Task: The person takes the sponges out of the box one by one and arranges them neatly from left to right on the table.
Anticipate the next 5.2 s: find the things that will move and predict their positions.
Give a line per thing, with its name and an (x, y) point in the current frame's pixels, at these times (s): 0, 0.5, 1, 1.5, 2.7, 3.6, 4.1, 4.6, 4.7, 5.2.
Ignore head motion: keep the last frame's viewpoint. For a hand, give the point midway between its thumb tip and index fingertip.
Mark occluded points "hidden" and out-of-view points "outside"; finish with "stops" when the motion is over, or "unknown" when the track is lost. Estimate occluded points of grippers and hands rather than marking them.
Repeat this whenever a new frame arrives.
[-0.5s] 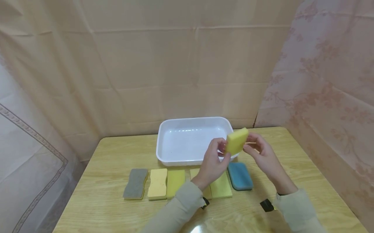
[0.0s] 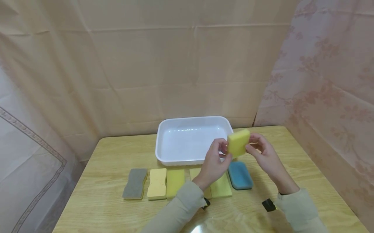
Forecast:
bright yellow sponge: (239, 143) (241, 145) (244, 148) (249, 152) (258, 158) (259, 163) (259, 165) (259, 168) stops
left hand: (231, 150) (232, 152) (236, 155) (241, 157) (250, 161) (251, 168) (250, 172) stops
right hand: (247, 141) (248, 142) (252, 145) (257, 149) (267, 153) (266, 157) (265, 159) (265, 162) stops

